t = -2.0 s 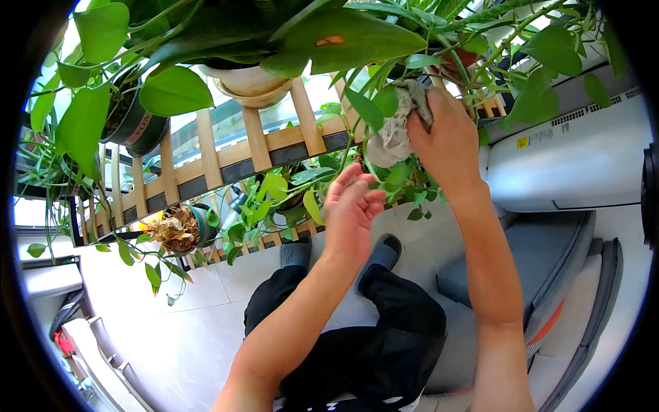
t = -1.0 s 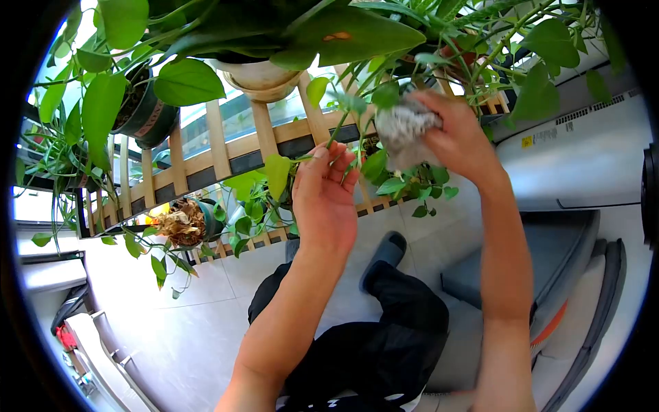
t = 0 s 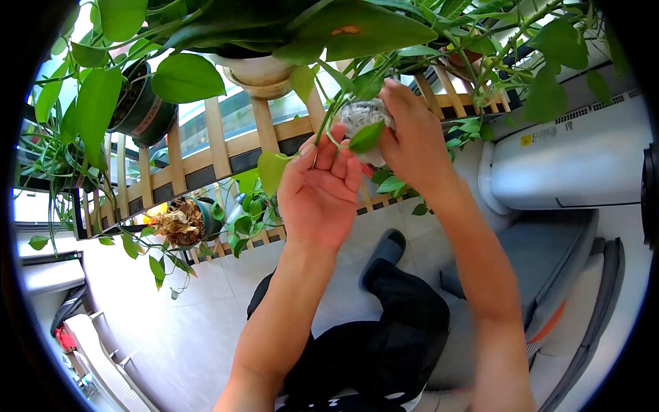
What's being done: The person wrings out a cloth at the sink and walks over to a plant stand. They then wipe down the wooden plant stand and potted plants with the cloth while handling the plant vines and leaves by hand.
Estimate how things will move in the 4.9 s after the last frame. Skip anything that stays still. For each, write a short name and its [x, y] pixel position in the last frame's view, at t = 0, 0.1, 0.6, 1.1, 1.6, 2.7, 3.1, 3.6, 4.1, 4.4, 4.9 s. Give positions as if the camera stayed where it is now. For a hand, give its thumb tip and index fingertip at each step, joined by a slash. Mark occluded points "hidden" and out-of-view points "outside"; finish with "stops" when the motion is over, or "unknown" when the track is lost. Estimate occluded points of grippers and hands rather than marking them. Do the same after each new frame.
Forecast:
grey-white cloth: [364, 124] [363, 122] [339, 111] [324, 80] [367, 128] [422, 139] [407, 135] [369, 126] [419, 228] [434, 258] [418, 271]
pothos vine with heart-shaped leaves: [313, 146] [313, 147] [313, 145] [313, 141] [313, 142] [320, 141] [322, 141] [321, 141] [325, 143] [340, 151] [305, 181]
left hand: [306, 149]/[321, 132] [306, 149]/[321, 133] [304, 145]/[318, 127] [309, 144]/[323, 131] [305, 147]/[320, 132] [312, 143]/[328, 131] [313, 144]/[328, 132] [313, 144]/[328, 133] [318, 148]/[331, 141] [338, 159]/[348, 152] [311, 190]/[314, 180]
right hand: [379, 124]/[384, 83] [373, 111]/[377, 80] [359, 110]/[360, 87] [334, 78]/[342, 72] [397, 127]/[379, 103] [449, 135]/[433, 111] [427, 131]/[418, 110] [398, 139]/[391, 116] [432, 223]/[433, 216] [451, 253]/[443, 241] [441, 263]/[434, 242]

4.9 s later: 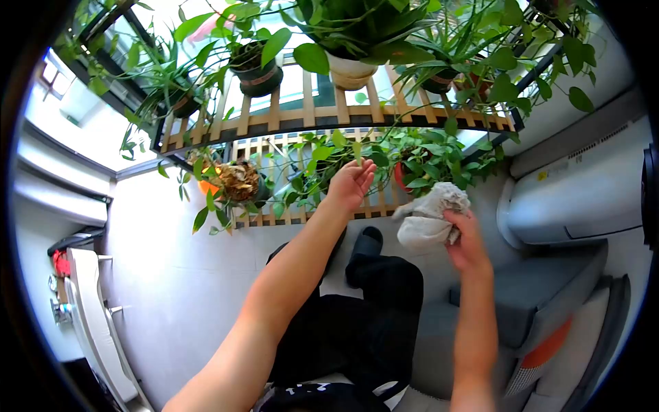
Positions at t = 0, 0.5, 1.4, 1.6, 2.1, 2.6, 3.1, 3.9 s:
grey-white cloth: [430, 216] [431, 244] [388, 94] [372, 99] [370, 85] [376, 103] [392, 129] [337, 105]
pothos vine with heart-shaped leaves: [355, 160] [334, 149] [332, 117] [331, 144] [332, 155] [336, 159] [337, 169] [334, 164]
left hand: [359, 163]/[362, 158] [324, 147]/[332, 146] [363, 122]/[360, 107] [368, 147]/[359, 126] [373, 163]/[366, 138] [377, 169]/[372, 145] [378, 179]/[377, 157] [372, 173]/[374, 150]
right hand: [447, 209]/[443, 196] [451, 233]/[441, 214] [386, 111]/[401, 102] [367, 108]/[385, 93] [371, 75]/[381, 64] [386, 106]/[389, 95] [393, 131]/[399, 120] [341, 115]/[350, 98]

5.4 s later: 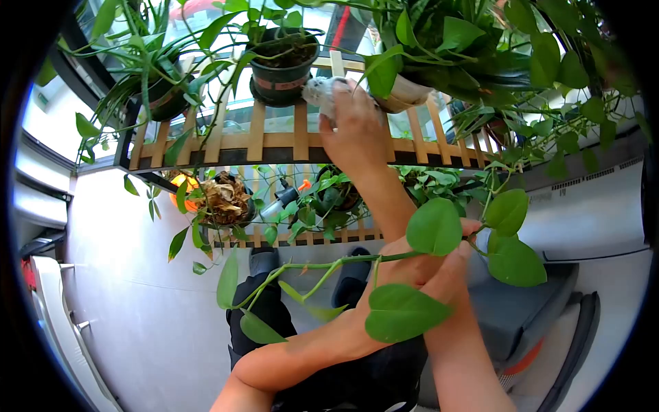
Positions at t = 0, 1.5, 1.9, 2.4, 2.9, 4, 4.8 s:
grey-white cloth: [323, 96] [354, 182] [333, 220] [341, 250] [342, 249] [344, 247] [349, 248]
pothos vine with heart-shaped leaves: [417, 253] [409, 262] [386, 220] [340, 135] [341, 123] hidden hidden
left hand: [460, 250]/[467, 225] [457, 263]/[468, 244] [426, 219]/[434, 209] [403, 144]/[394, 139] [377, 113]/[373, 120] [378, 128]/[395, 156] [394, 101]/[380, 98]
right hand: [331, 110]/[338, 81] [370, 190]/[374, 159] [344, 227]/[345, 206] [344, 256]/[345, 238] [352, 253]/[351, 234] [355, 251]/[355, 232] [361, 252]/[358, 234]

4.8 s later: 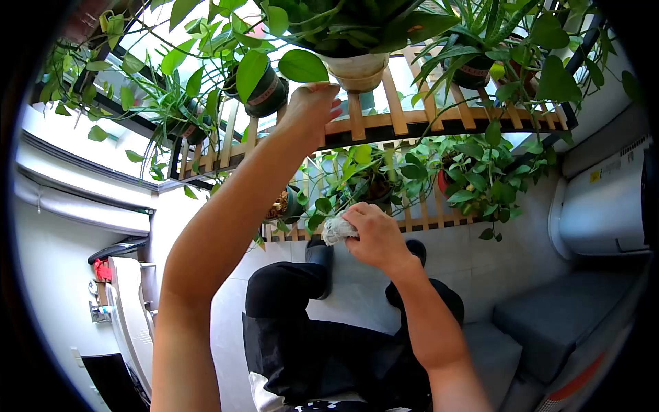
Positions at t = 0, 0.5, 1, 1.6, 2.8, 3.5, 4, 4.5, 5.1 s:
grey-white cloth: [338, 230] [339, 230] [339, 231] [339, 231] [284, 119] [335, 76] [306, 90] [298, 107] [288, 147]
white pot with broad-leaved plant: [357, 70] [360, 70] [364, 71] [363, 73] [326, 70] stops
left hand: [339, 82]/[337, 84] [340, 66]/[338, 67] [347, 71]/[344, 79] [350, 78]/[348, 87] [268, 184]/[274, 178] [267, 181]/[273, 177] [259, 177]/[265, 172] [255, 169]/[267, 167] [259, 164]/[270, 163]
right hand: [351, 234]/[347, 216] [352, 234]/[348, 216] [351, 233]/[347, 215] [352, 233]/[347, 217] [295, 125]/[292, 99] [306, 52]/[311, 41] [302, 85]/[300, 74] [307, 112]/[300, 95] [292, 151]/[293, 133]

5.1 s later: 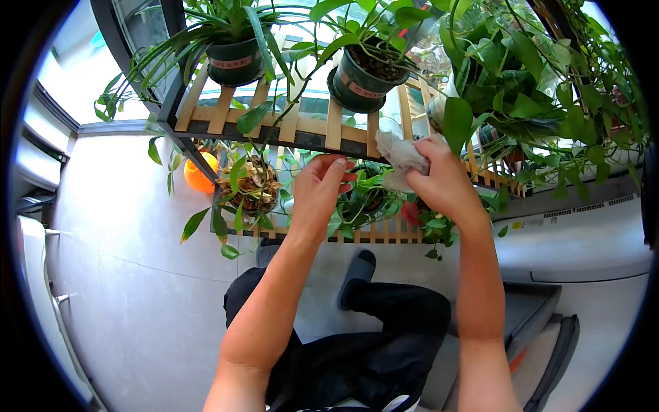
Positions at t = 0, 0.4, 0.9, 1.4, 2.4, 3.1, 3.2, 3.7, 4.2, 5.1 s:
grey-white cloth: [401, 158] [374, 147] [354, 143] [305, 122] [296, 127] [351, 194] [350, 187] [306, 111] [259, 112] [259, 124]
long pothos vine with sparse leaves: [280, 118] [280, 118] [280, 118] [280, 118] [280, 118] [280, 118] [240, 164] [162, 185] [174, 171] [162, 170]
left hand: [342, 158]/[346, 159] [334, 155]/[343, 155] [325, 150]/[333, 145] [295, 149]/[314, 140] [275, 148]/[316, 132] [250, 167]/[262, 161] [230, 172]/[245, 164] [175, 161]/[189, 128] [191, 144]/[205, 111] [183, 143]/[195, 114]
right hand: [413, 166]/[409, 146] [379, 164]/[375, 140] [354, 165]/[352, 139] [314, 144]/[314, 114] [315, 144]/[309, 117] [355, 204]/[352, 176] [352, 199]/[349, 174] [306, 109]/[317, 91] [271, 120]/[265, 99] [266, 128]/[270, 103]

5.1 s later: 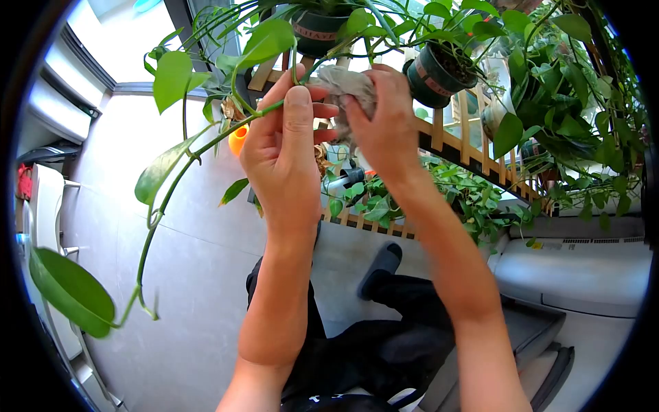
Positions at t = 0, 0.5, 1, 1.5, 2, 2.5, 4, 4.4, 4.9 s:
grey-white cloth: [347, 96] [325, 70] [305, 80] [296, 79] [260, 92] [244, 32] hidden [327, 83] [317, 173]
long pothos vine with sparse leaves: [266, 111] [271, 106] [298, 120] [303, 117] [293, 112] [269, 118] [262, 92] [265, 89] [269, 88]
left hand: [295, 89]/[304, 67] [299, 87]/[313, 64] [339, 100]/[340, 70] [346, 98]/[346, 68] [339, 88]/[348, 64] [329, 90]/[344, 64] [284, 80]/[309, 58] [276, 75]/[307, 56] [261, 77]/[287, 56]
right hand: [352, 101]/[363, 78] [337, 91]/[336, 64] [313, 96]/[315, 62] [300, 90]/[298, 68] [262, 95]/[255, 72] [250, 44]/[266, 22] [260, 124]/[261, 112] [333, 99]/[347, 73] [326, 179]/[325, 148]

